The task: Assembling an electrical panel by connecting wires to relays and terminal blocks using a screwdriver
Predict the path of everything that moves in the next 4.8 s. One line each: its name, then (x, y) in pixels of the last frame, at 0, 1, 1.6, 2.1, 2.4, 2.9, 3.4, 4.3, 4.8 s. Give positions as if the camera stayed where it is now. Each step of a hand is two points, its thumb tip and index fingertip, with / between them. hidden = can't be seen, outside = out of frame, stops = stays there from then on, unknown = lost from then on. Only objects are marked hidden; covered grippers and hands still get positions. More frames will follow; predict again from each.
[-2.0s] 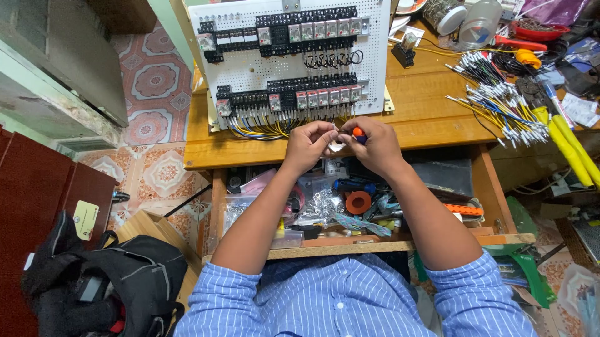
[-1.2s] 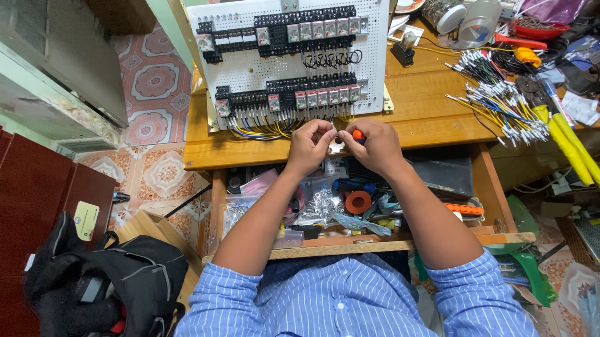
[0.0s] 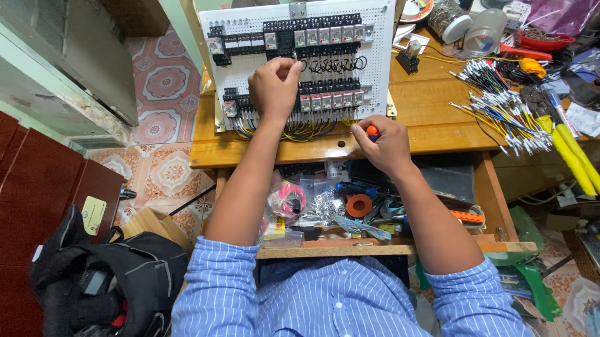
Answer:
orange and blue screwdriver: (372, 133) (377, 129) (365, 99) (318, 55) (312, 55) (305, 56) (300, 62) hidden hidden
left hand: (299, 63)/(297, 66) (298, 74)/(300, 75) (299, 76)/(299, 74) (298, 75)/(300, 77) (301, 73)/(303, 75) (301, 72)/(304, 74) (299, 62)/(299, 83) (289, 73)/(294, 81) (300, 60)/(299, 79)
right hand: (353, 127)/(358, 134) (360, 123)/(365, 114) (338, 93)/(354, 72) (313, 59)/(323, 51) (306, 62)/(317, 52) (302, 59)/(310, 52) (284, 62)/(306, 59) (285, 56)/(285, 57) (286, 56)/(289, 51)

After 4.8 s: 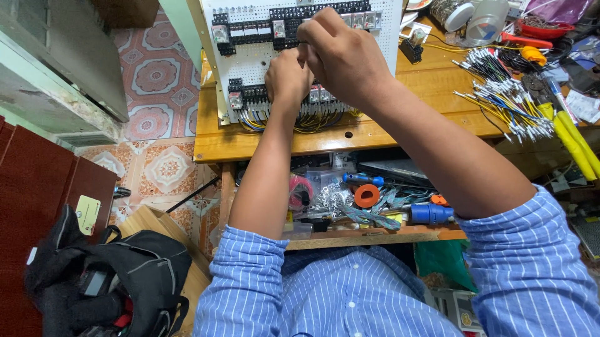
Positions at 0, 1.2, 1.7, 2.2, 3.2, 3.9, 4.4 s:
left hand: (308, 50)/(307, 69) (305, 63)/(306, 69) (306, 64)/(309, 68) (306, 62)/(307, 68) stops

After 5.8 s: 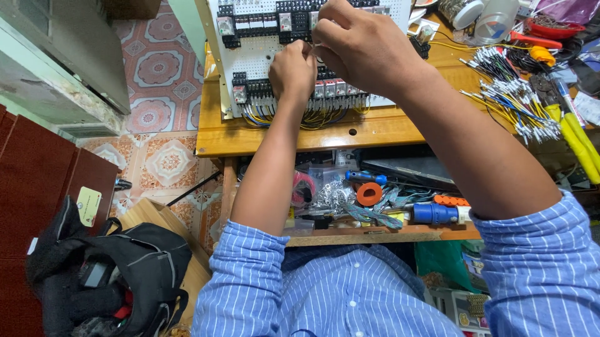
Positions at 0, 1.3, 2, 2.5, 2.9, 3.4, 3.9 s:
orange and blue screwdriver: hidden (326, 44) (329, 46) (331, 47) (384, 73) (394, 102) (395, 102)
left hand: (311, 52)/(309, 58) (311, 47)/(312, 55) (311, 48)/(310, 55) (308, 51)/(311, 58) (310, 56)/(316, 54) (322, 64)/(314, 54) (312, 66)/(317, 56)
right hand: (314, 44)/(324, 35) (331, 36)/(329, 26) (331, 41)/(324, 30) (328, 48)/(342, 41) (410, 63)/(415, 66) (423, 90)/(419, 97) (422, 91)/(420, 97)

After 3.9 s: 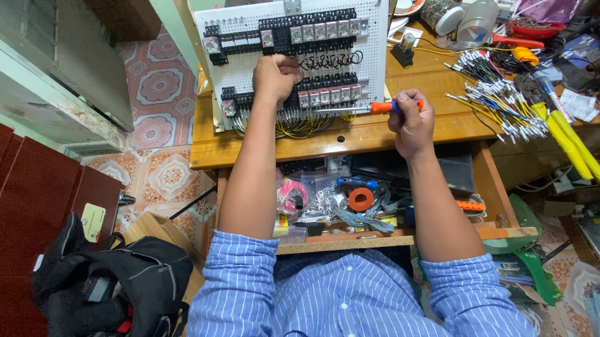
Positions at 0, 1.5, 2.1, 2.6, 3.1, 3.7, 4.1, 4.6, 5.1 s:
orange and blue screwdriver: (376, 107) (376, 108) (375, 108) (376, 108) (379, 100) (335, 92) (327, 93) (320, 91) hidden
right hand: (401, 95)/(400, 101) (401, 95)/(401, 103) (400, 95)/(400, 103) (400, 95)/(401, 103) (404, 94)/(406, 98) (336, 95)/(348, 93) (326, 98)/(336, 94) (320, 95)/(330, 95) (297, 95)/(306, 89)

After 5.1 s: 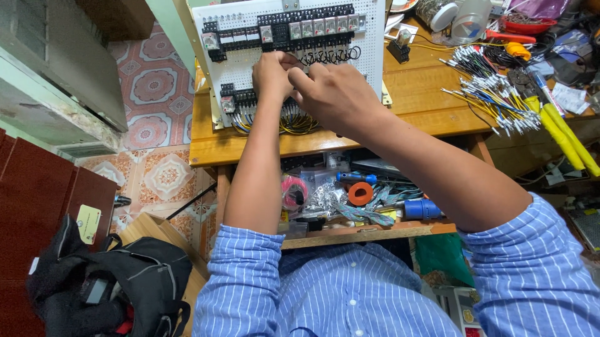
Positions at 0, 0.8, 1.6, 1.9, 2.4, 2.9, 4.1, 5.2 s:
orange and blue screwdriver: hidden hidden (304, 81) (305, 82) (309, 81) (326, 85) (374, 128) (375, 132)
left hand: (286, 71)/(300, 68) (290, 70)/(299, 68) (287, 73)/(298, 67) (286, 71)/(297, 68) (286, 73)/(298, 69) (298, 66)/(299, 66) stops
right hand: (297, 91)/(306, 84) (306, 86)/(302, 81) (305, 90)/(297, 82) (307, 86)/(293, 81) (311, 81)/(299, 81) (319, 83)/(326, 79) (392, 110)/(401, 111) (392, 110)/(399, 112)

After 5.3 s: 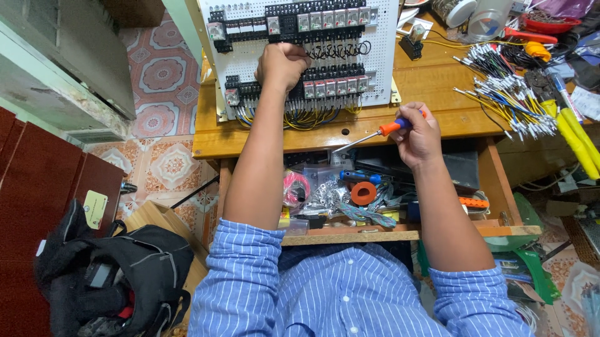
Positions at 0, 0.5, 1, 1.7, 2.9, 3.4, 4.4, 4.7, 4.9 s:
orange and blue screwdriver: (383, 130) (384, 130) (384, 130) (389, 96) (307, 92) hidden hidden hidden hidden
left hand: (310, 60)/(307, 55) (308, 63)/(308, 56) (312, 58)/(307, 54) (312, 59)/(308, 56) (310, 60)/(310, 59) (303, 63)/(308, 58) stops
right hand: (402, 108)/(409, 110) (404, 108)/(411, 110) (404, 108)/(411, 109) (423, 89)/(423, 91) (310, 87)/(318, 88) (327, 86)/(317, 70) (317, 69)/(316, 68) (318, 77)/(303, 64) (302, 77)/(313, 77)

